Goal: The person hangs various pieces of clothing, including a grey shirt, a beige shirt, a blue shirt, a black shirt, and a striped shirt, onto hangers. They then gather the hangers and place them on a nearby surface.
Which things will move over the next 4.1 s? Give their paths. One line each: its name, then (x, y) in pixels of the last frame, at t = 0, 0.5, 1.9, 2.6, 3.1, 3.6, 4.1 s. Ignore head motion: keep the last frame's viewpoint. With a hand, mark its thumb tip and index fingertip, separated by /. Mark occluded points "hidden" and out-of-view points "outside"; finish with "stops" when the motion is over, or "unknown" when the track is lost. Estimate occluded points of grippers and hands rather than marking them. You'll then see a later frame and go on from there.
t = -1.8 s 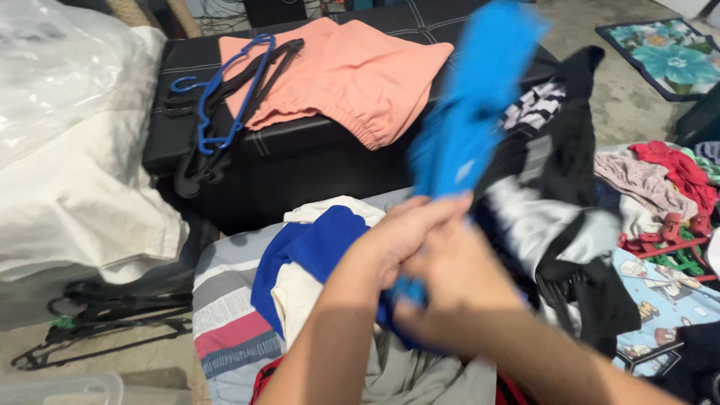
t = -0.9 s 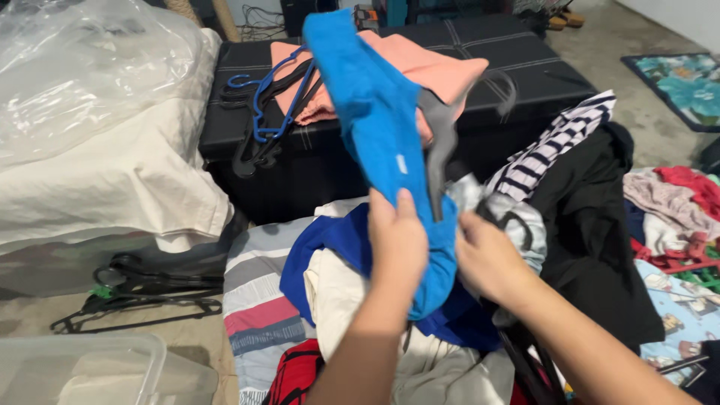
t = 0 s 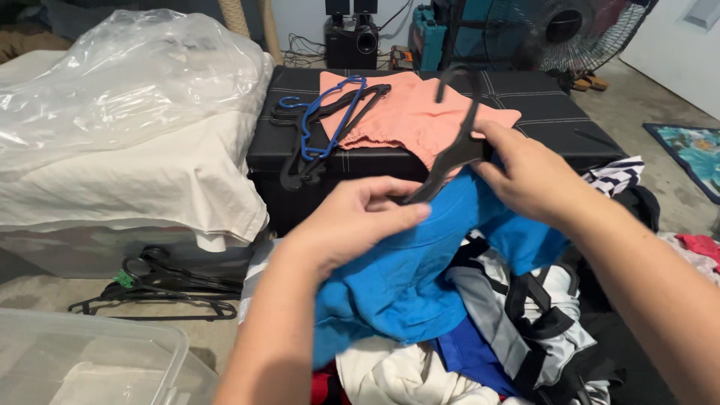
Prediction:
bright blue shirt: (411, 259) (423, 249) (419, 232) (407, 258) (395, 265) (369, 240) (369, 240)
black plastic hanger: (464, 152) (501, 150) (428, 68) (431, 99) (441, 143) (415, 117) (325, 121)
left hand: (415, 196)/(426, 189) (417, 201)/(397, 203) (445, 194)/(390, 189) (418, 222)/(404, 223) (366, 235)/(360, 231) (423, 214)/(383, 188) (317, 146)/(316, 146)
right hand: (473, 165)/(465, 124) (510, 159)/(510, 130) (443, 69)/(438, 81) (425, 128)/(424, 120) (446, 127)/(436, 132) (416, 122)/(422, 120) (439, 172)/(448, 145)

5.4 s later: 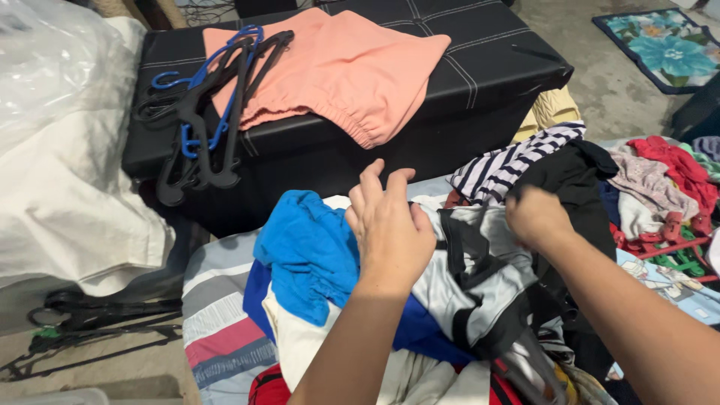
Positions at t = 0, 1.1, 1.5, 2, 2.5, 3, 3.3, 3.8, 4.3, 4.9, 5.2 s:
grey and black garment: (478, 270) (458, 324) (481, 324) (491, 303) (459, 307) (459, 307) (459, 307) (470, 258) (481, 255) (461, 252) (446, 264)
black plastic hanger: hidden (419, 206) (414, 218) (539, 183) (368, 210) (208, 201) (174, 139) (214, 102) (212, 115) stops
black shirt: (579, 191) (579, 191) (579, 191) (579, 191) (579, 191) (579, 191) (579, 191) (579, 191) (568, 195) (529, 180) (500, 264)
striped shirt: (512, 163) (512, 163) (512, 163) (512, 163) (512, 163) (512, 163) (512, 163) (512, 163) (512, 163) (458, 140) (421, 125)
left hand: (416, 210)/(408, 173) (315, 233)/(320, 230) (316, 224)/(319, 223) (296, 250)/(304, 238) (205, 227)/(288, 257) (132, 271)/(152, 265) (169, 189)/(172, 172) (196, 135)/(164, 108) (390, 214)/(388, 197) (426, 248)/(396, 246) (444, 211)/(415, 211)
right hand: (505, 195)/(520, 203) (394, 173)/(438, 87) (396, 177)/(422, 101) (588, 111)/(643, 69) (354, 92)/(372, 3) (395, 118)/(413, 106) (379, 207)/(395, 183) (390, 278)/(406, 247) (528, 226)/(547, 195) (519, 218)/(520, 185) (451, 350)/(415, 325)

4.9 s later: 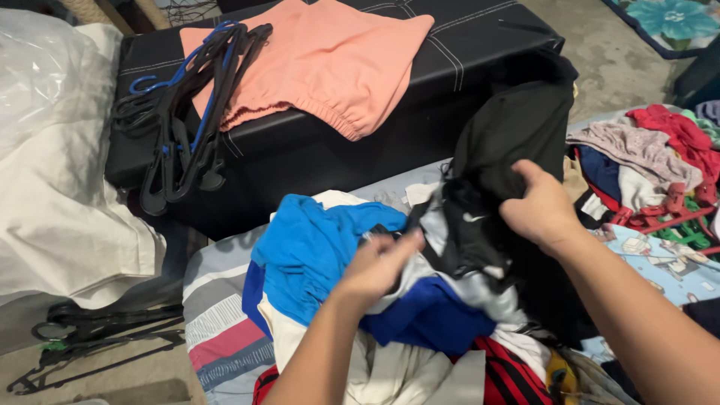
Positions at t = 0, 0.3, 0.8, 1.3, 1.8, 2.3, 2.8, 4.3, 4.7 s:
grey and black garment: (456, 247) (441, 260) (417, 281) (395, 300) (395, 300) (395, 300) hidden hidden hidden
black shirt: (523, 169) (492, 260) (460, 288) (539, 318) (497, 312) (434, 281) (466, 317) (424, 301) (430, 311)
red plastic hanger: hidden (499, 182) (457, 198) (476, 151) (548, 62) (483, 117) (432, 164) (187, 109) (153, 137)
striped shirt: (436, 132) (408, 116) (324, 202) stops
left hand: (421, 244)/(391, 243) (436, 205)/(408, 206) (380, 246)/(370, 237) (353, 185)/(270, 165) (350, 180)/(342, 184) (274, 239)/(267, 245) (288, 238)/(228, 209) (162, 144)/(167, 150) (240, 168)/(233, 127)
right hand: (516, 207)/(516, 174) (451, 349)/(413, 324) (435, 202)/(457, 197) (444, 69)/(447, 100) (491, 29)/(482, 85) (450, 91)/(447, 132) (474, 71)/(468, 102) (438, 257)/(413, 227) (477, 303)/(482, 294)

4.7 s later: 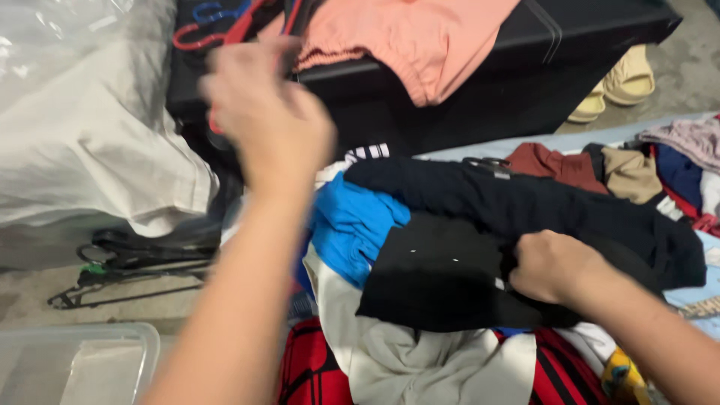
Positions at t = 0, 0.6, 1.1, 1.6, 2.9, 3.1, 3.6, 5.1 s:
black shirt: (461, 276) (489, 297) stops
dark navy shirt: (518, 208) (460, 191) (498, 213) (542, 235) (477, 250) stops
black plastic hanger: (489, 166) (488, 167) (491, 155) (501, 147) (509, 153) (465, 236) (321, 185) outside
striped shirt: (366, 153) (366, 153) (366, 153) (366, 153) (366, 153) (366, 153) (366, 153) (451, 178)
left hand: (292, 99)/(290, 50) (434, 258)/(424, 240) (428, 186)/(406, 148) (473, 213)/(468, 220) (267, 151)/(401, 190) (356, 246)/(398, 240) (126, 212)/(158, 242) (425, 170)/(433, 146)
right hand: (517, 272)/(522, 264) (501, 179)/(521, 172) (484, 163)/(497, 159) (460, 128)/(459, 116) outside outside (480, 157)/(456, 150) (479, 164)/(491, 152)

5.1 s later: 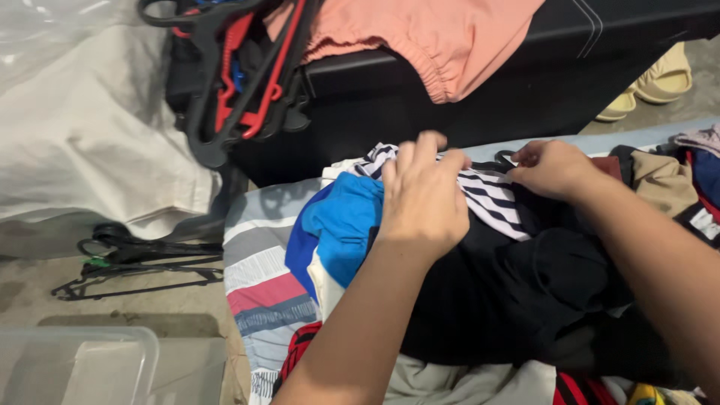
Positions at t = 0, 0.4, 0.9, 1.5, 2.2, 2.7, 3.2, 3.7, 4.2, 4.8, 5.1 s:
striped shirt: (478, 194) (464, 196) (492, 216) (668, 263) (645, 265) (682, 253) (623, 252) (589, 258) (546, 248) (521, 257) (521, 257)
black plastic hanger: (504, 164) (502, 174) (539, 162) outside (660, 150) (710, 174) outside (709, 241) (506, 233) hidden outside
left hand: (457, 192)/(468, 164) (436, 205)/(444, 183) (430, 200)/(425, 145) (654, 247)/(609, 240) (654, 341)/(605, 343) (709, 327)/(641, 330) (719, 215)/outside (600, 326)/(573, 324) (343, 315)/(374, 294) (286, 83)/(294, 78) (263, 41)/(246, 40)
right hand: (510, 177)/(522, 164) (501, 195)/(543, 172) (551, 189)/(558, 167) outside (650, 158)/(662, 156) (654, 162)/(680, 162) (692, 95)/(691, 69) (638, 148)/(629, 112) (651, 178)/(627, 190) (527, 204)/(529, 169) (429, 184)/(423, 151)

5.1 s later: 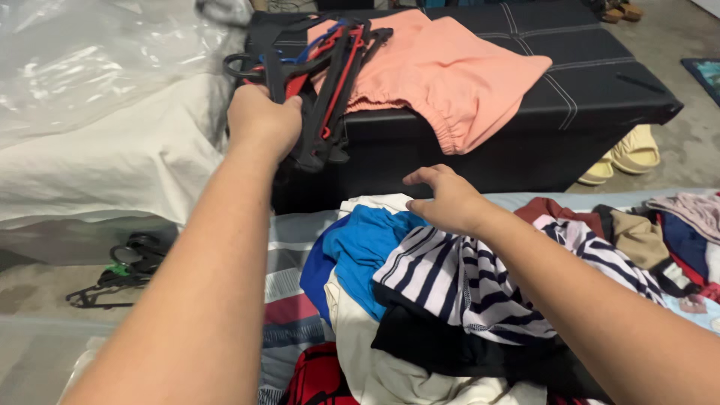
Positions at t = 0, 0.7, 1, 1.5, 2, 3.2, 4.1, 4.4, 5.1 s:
bright blue shirt: (366, 245) (366, 245) (384, 225) (547, 156) stops
black shirt: (461, 343) (485, 337) (494, 337) (551, 256) (551, 256) hidden hidden hidden hidden
red plastic hanger: (338, 84) (338, 84) (338, 84) (338, 84) (338, 84) (338, 84) outside (313, 4) outside
striped shirt: (489, 276) (475, 282) (495, 290) (610, 206) stops
black plastic hanger: (295, 73) (316, 154) (316, 154) (316, 154) (316, 154) (316, 154) hidden hidden hidden
bunch of black and blue hangers: (315, 90) (315, 90) (315, 90) (315, 90) (315, 90) (304, 76) outside (310, 35) outside
cream shirt: (422, 380) (439, 395) (445, 381) (492, 260) (486, 268) (463, 197) stops
royal blue garment: (316, 270) (316, 270) (340, 273) (384, 231) (375, 242) (401, 241) stops
left hand: (297, 102)/(285, 101) (410, 292)/(337, 310) (416, 267)/(396, 260) (517, 273)/(470, 217) (433, 202)/(431, 189) (303, 132)/(257, 140) (328, 96)/(291, 92) (345, 115)/(296, 111) (365, 92)/(301, 46)
right hand: (413, 209)/(410, 184) (471, 271)/(501, 243) (492, 269)/(528, 260) (569, 180)/(624, 136) (480, 216)/(513, 203) (410, 122)/(409, 123) (320, 57)/(323, 67) (338, 106)/(333, 85) (319, 50)/(327, 59)

